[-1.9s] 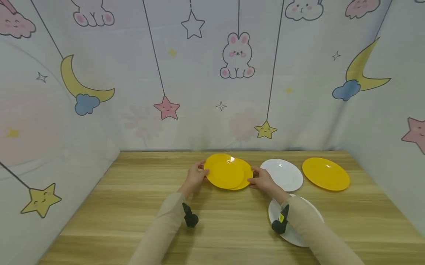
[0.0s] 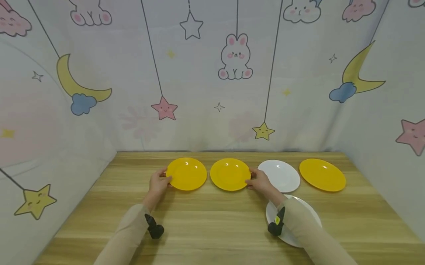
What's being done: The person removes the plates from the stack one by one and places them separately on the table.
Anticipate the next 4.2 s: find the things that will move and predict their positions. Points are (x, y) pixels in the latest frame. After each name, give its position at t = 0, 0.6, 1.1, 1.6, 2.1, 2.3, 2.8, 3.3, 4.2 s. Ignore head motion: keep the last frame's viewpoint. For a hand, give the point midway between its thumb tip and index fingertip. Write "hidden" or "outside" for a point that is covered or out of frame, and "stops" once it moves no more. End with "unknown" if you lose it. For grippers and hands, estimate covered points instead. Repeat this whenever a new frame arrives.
left hand: (167, 172) (168, 176) (167, 176) (161, 171) (190, 163) (198, 164) (208, 173) (209, 176) (213, 176)

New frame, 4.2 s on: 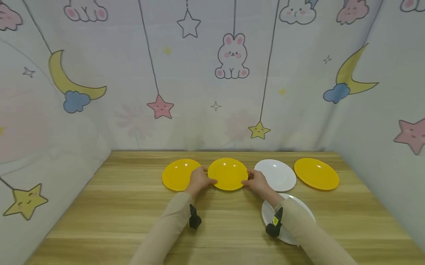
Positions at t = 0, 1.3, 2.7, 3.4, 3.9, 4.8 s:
yellow plate: (228, 174) (219, 170) (185, 164) (162, 167) (148, 170) (136, 173)
left hand: (209, 175) (200, 168) (165, 164) (142, 169) (128, 174) (116, 180)

